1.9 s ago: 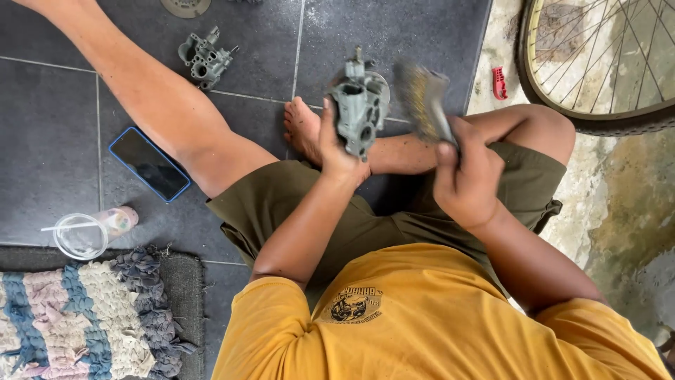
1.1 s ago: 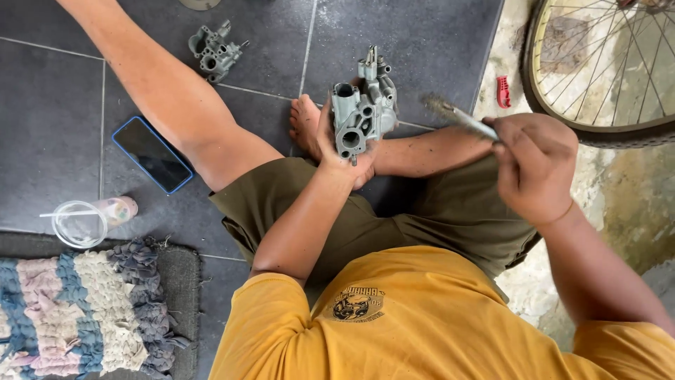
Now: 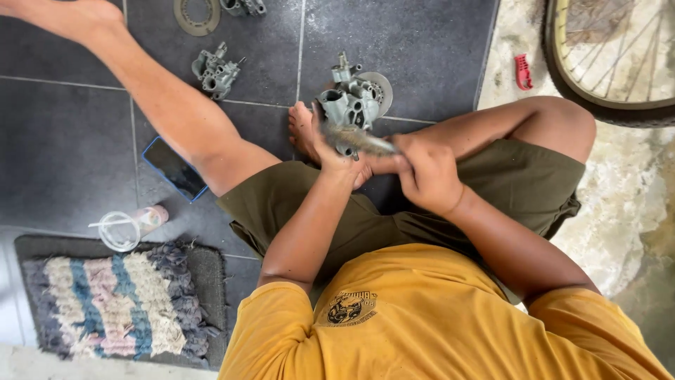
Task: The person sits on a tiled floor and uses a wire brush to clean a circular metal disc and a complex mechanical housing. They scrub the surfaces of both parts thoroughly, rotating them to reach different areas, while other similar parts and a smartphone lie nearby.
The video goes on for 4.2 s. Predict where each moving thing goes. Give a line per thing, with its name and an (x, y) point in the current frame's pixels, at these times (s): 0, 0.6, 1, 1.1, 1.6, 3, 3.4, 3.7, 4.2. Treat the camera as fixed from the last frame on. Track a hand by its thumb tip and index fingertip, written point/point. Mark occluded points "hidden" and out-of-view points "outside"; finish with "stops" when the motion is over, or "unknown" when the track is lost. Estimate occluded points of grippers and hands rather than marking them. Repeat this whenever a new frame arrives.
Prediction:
grey metal carburetor housing: (350, 106) (362, 115) (351, 111) (352, 111) (368, 118) (364, 118) (366, 115) stops
wire brush with white handle: (361, 140) (405, 87) (383, 115) (383, 120) (402, 101) (400, 108) (387, 98) (373, 142) (377, 142)
left hand: (316, 105)/(315, 94) (336, 105)/(357, 108) (337, 104)/(348, 104) (333, 92)/(351, 90) (353, 98)/(372, 103) (351, 97)/(365, 106) (353, 99)/(365, 108) (357, 98)/(371, 107) (354, 97)/(365, 108)
right hand: (401, 147)/(402, 141) (423, 106)/(415, 109) (400, 135)/(398, 137) (399, 137)/(399, 140) (403, 117)/(411, 128) (400, 126)/(416, 127) (393, 113)/(399, 108) (386, 144)/(392, 142) (392, 144)/(397, 141)

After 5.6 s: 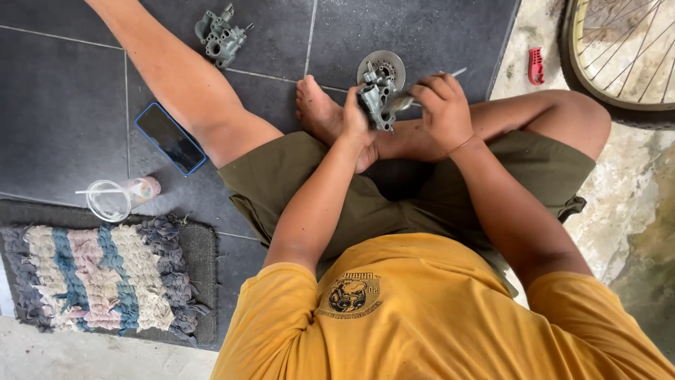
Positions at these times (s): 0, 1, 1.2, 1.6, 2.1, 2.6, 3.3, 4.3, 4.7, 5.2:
wire brush with white handle: (409, 98) (399, 121) (389, 130) (410, 94) (401, 102) (386, 125) (401, 95) (383, 134) (390, 119) (390, 132)
left hand: (359, 82)/(378, 81) (363, 78)/(374, 88) (370, 75)/(378, 84) (372, 76)/(384, 86) (373, 80)/(381, 82) (376, 76)/(383, 79) (368, 76)/(381, 82) (367, 77)/(377, 85) (370, 75)/(382, 83) (365, 78)/(379, 86)
right hand: (413, 97)/(404, 94) (398, 123)/(397, 120) (393, 128)/(391, 127) (413, 102)/(407, 98) (414, 105)/(405, 100) (387, 124)/(394, 109) (409, 103)/(400, 98) (387, 128)/(385, 123) (401, 117)/(394, 113) (400, 128)/(392, 124)

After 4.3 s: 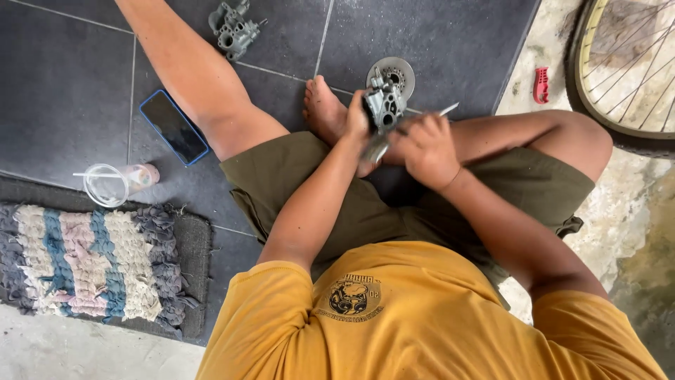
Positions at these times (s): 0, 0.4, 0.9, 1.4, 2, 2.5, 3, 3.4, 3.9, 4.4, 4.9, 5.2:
wire brush with white handle: (390, 139) (398, 125) (397, 138) (411, 120) (419, 113) (399, 139) (421, 103) (413, 111) (393, 136) (412, 114) (391, 150) (395, 147)
left hand: (377, 81)/(387, 90) (381, 79)/(392, 89) (376, 82)/(388, 92) (378, 81)/(394, 90) (372, 82)/(394, 84) (367, 84)/(390, 85) (384, 81)/(398, 91) (377, 77)/(350, 78) (387, 83)/(398, 91) (377, 86)/(393, 91) (372, 86)/(390, 92) (373, 86)/(395, 91)
right hand: (395, 134)/(393, 128) (409, 124)/(403, 120) (408, 135)/(399, 130) (416, 126)/(411, 121) (432, 123)/(419, 110) (414, 132)/(409, 128) (432, 108)/(427, 102) (429, 104)/(424, 99) (393, 132)/(396, 133) (400, 128)/(411, 111) (399, 138)/(399, 138) (409, 135)/(400, 133)

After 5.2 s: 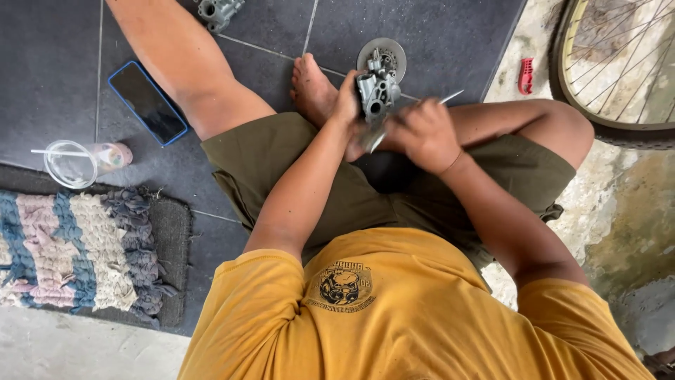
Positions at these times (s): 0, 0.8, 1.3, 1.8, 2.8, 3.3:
grey metal carburetor housing: (378, 91) (380, 88) (371, 92) (371, 91) (380, 96) (363, 101)
wire brush with white handle: (386, 131) (386, 124) (408, 87) (407, 98) (420, 110) (430, 123)
left hand: (364, 67)/(386, 73) (374, 64)/(383, 77) (366, 70)/(375, 76) (364, 67)/(373, 72) (368, 79)/(387, 55) (347, 95)/(376, 61)
right hand: (401, 119)/(392, 116) (398, 119)/(392, 115) (413, 105)/(415, 97) (417, 114)/(421, 98) (447, 122)/(434, 101) (455, 134)/(440, 115)

